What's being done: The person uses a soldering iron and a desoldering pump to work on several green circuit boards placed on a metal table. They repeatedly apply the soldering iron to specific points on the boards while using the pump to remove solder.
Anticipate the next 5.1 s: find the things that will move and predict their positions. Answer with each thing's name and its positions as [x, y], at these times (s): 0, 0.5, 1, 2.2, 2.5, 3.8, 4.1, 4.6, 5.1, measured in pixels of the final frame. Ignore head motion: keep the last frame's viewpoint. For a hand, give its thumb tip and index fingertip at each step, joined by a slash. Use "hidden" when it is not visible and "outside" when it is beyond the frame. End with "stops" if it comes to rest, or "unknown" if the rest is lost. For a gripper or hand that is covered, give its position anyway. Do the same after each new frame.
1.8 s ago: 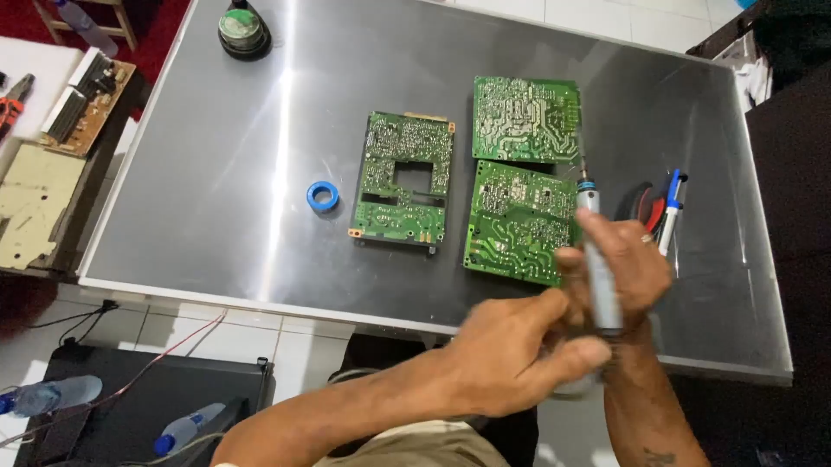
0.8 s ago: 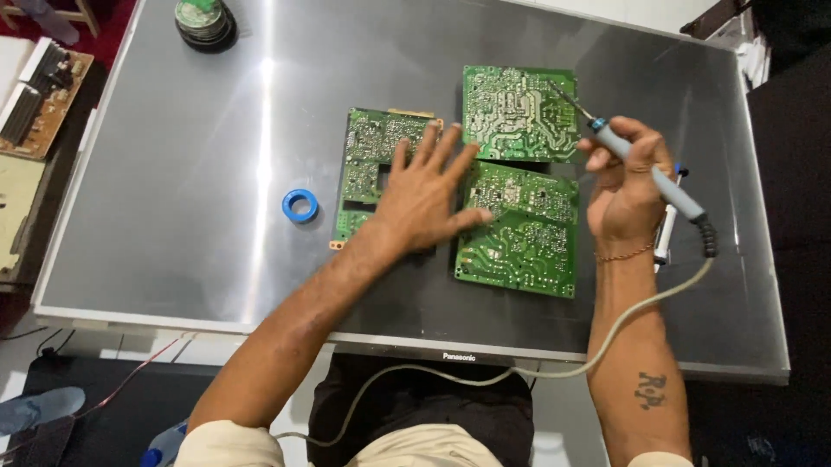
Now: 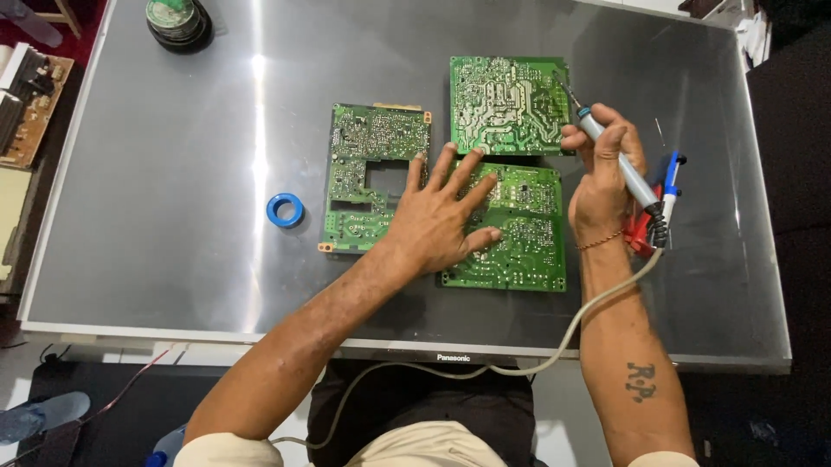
grey soldering iron: [617, 156] [591, 163] [604, 155] [574, 175] [591, 174] [613, 173] [745, 234] [708, 254] [704, 250]
blue solder wire spool: [284, 209] [284, 209] [284, 209] [267, 216] [282, 204] [357, 175] [240, 196] [256, 196] [254, 195]
bright green rectangular circuit board: [504, 227] [497, 228] [483, 226] stops
left hand: [504, 232]/[493, 181] [457, 230]/[436, 174] [474, 275]/[470, 201] [274, 232]/[278, 191] [312, 224]/[304, 182] [393, 187]/[384, 158] [264, 209]/[244, 164] [277, 226]/[247, 152] [239, 220]/[234, 184]
right hand: [625, 129]/[597, 108] [593, 132]/[573, 115] [579, 133]/[600, 104] [573, 156]/[545, 130] [584, 157]/[560, 125] [598, 152]/[600, 111] [698, 207]/[740, 198] [654, 239]/[705, 223] [653, 241]/[699, 225]

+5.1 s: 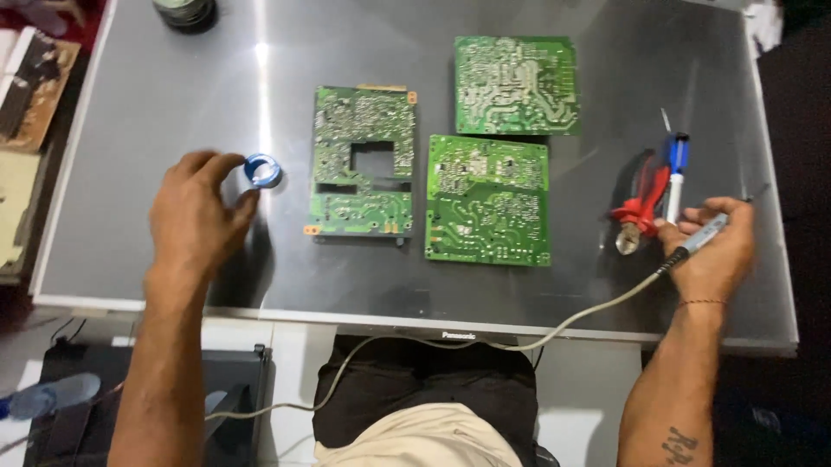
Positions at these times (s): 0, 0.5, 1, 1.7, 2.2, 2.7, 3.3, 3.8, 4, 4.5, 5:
grey soldering iron: [710, 230] [745, 252] [596, 284] [579, 283] [617, 280] [612, 261] [708, 239] [634, 217] [614, 196] [599, 229] [595, 230]
blue and silver desoldering pump: [675, 185] [718, 170] [521, 199] [450, 163] [551, 272] [524, 241] [407, 120] [412, 101] [404, 114] [415, 126] [421, 128]
blue solder wire spool: [262, 171] [205, 154] stops
left hand: [248, 196]/[242, 161] [239, 166]/[199, 125] [475, 223]/[467, 163] [439, 106]/[485, 135] [553, 280]/[524, 286] [509, 245]/[537, 234] [426, 110]/[428, 102] [424, 89]/[424, 91] [418, 104]/[418, 102] [432, 122]/[425, 122] [441, 134]/[430, 123]
right hand: [659, 222]/[705, 205] [698, 221]/[757, 220] [527, 272]/[597, 251] [518, 279]/[565, 260] [520, 302]/[595, 274] [526, 274]/[586, 235] [741, 247]/[681, 180] [595, 199]/[597, 200] [584, 180]/[597, 202] [561, 212]/[562, 218] [566, 214]/[561, 215]

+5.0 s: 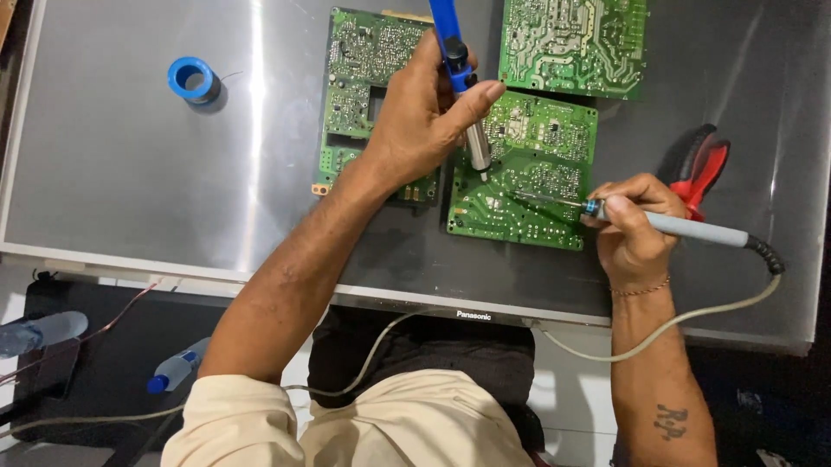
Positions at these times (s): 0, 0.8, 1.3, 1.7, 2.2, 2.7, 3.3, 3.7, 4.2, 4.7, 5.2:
grey soldering iron: [643, 219] [640, 218] [641, 215] [639, 216] [642, 210] [640, 213] [642, 213] [641, 215] [703, 230] [721, 295] [721, 310]
blue and silver desoldering pump: [461, 78] [465, 78] [464, 80] [462, 79] [465, 84] [466, 83] [464, 86] outside outside outside outside
left hand: [492, 89]/[476, 72] [498, 89]/[476, 73] [497, 91]/[476, 78] [495, 93]/[476, 71] [499, 98]/[481, 82] [497, 99]/[480, 69] [495, 95]/[475, 80] outside outside outside outside
right hand: [613, 197]/[604, 197] [604, 197]/[602, 205] [605, 195]/[604, 200] [604, 194]/[602, 199] [605, 189]/[605, 195] [606, 193]/[602, 195] [605, 194]/[603, 197] [605, 194]/[603, 197] [689, 198]/[690, 179] [694, 269]/[707, 265] [695, 293]/[708, 280]

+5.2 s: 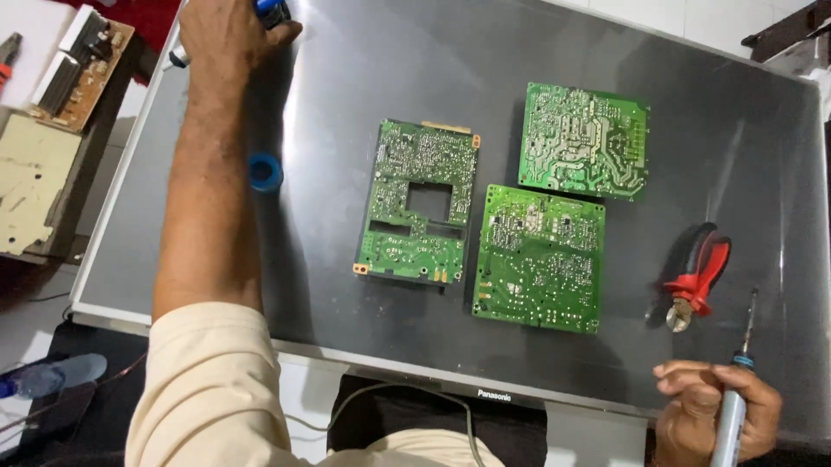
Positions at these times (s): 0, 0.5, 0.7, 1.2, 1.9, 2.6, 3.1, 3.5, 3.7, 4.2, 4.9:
grey soldering iron: [734, 402] [736, 408] [741, 418] [766, 451] outside outside outside [777, 365] [771, 356] [692, 401] [590, 329]
blue and silver desoldering pump: [240, 26] [244, 46] [248, 53] [523, 122] [717, 346] [727, 321] [721, 313] [682, 290] [676, 275] [527, 172] [390, 163]
soldering iron stand with round base and coil: [266, 6] [256, 12] [261, 19] [569, 85] [736, 334] [737, 307] [749, 310] [758, 317] [754, 316] [757, 323] [757, 323]
green circuit board with cutouts: [419, 201] [419, 201] [419, 201] [419, 201] [419, 201] [419, 201] [419, 201] [419, 201] [419, 201] [419, 201] [398, 220]
left hand: [295, 25]/outside [288, 38]/outside [292, 49]/outside [568, 140]/[610, 57] [738, 341]/[742, 330] [746, 303]/[771, 287] [736, 305]/[742, 300] [704, 287]/[701, 272] [691, 266]/[691, 257] [550, 185]/[552, 184] [458, 190]/[411, 153]
right hand: [707, 383]/[719, 370] [708, 381]/[718, 376] [711, 383]/[724, 385] [727, 382]/[774, 398] outside outside [783, 410]/[827, 424] [724, 333]/[796, 343] [727, 329]/[788, 332] [639, 361]/[693, 352] [541, 311]/[587, 297]

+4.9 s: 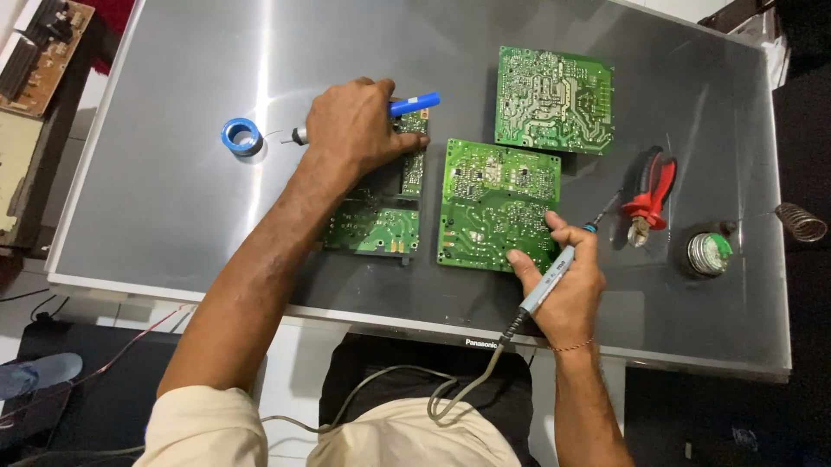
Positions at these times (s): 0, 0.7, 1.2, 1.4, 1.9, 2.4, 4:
grey soldering iron: [560, 266] [599, 158] [714, 254] [726, 258] [777, 330] [727, 270] hidden
blue and silver desoldering pump: [364, 119] [338, 130] [329, 130] stops
soldering iron stand with round base and coil: [706, 254] [706, 254] [706, 254] [706, 254] [706, 254] [711, 251] [686, 236]
left hand: [431, 145]/[384, 110] [374, 126]/[348, 95] [374, 119]/[344, 111] [374, 121]/[346, 113] [372, 122]/[342, 116] [372, 123]/[344, 113] [371, 116]/[344, 108]
right hand: [513, 254]/[555, 237] [552, 144]/[596, 126] [774, 267]/[693, 209] [753, 244]/[702, 215] [750, 286]/[792, 299] [673, 251]/[734, 252] unknown

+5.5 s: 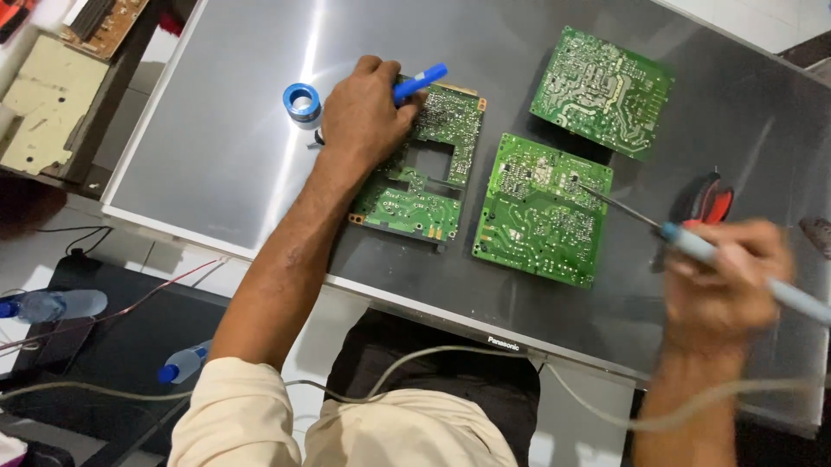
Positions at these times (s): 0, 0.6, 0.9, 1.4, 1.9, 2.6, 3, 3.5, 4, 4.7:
grey soldering iron: [712, 254] [682, 208] [684, 215] [666, 217] [665, 218] [674, 235] [660, 228] stops
blue and silver desoldering pump: [379, 104] [476, 62] [490, 78] [489, 94] [497, 96] [503, 96] [509, 99] [507, 97] [513, 97] [556, 80]
left hand: [426, 91]/[397, 79] [520, 33]/[532, 52] [527, 56]/[534, 90] [522, 74]/[528, 100] [524, 83]/[529, 92] [541, 107]/[534, 108] [547, 111]/[537, 113] [545, 107]/[538, 107] [551, 129]/[545, 95] [564, 58]/[575, 89]
right hand: [729, 256]/[724, 253] [669, 193]/[669, 194] [669, 204]/[666, 204] [652, 203]/[643, 200] [654, 206]/[648, 200] [662, 220]/[650, 215] [647, 213]/[635, 211] stops

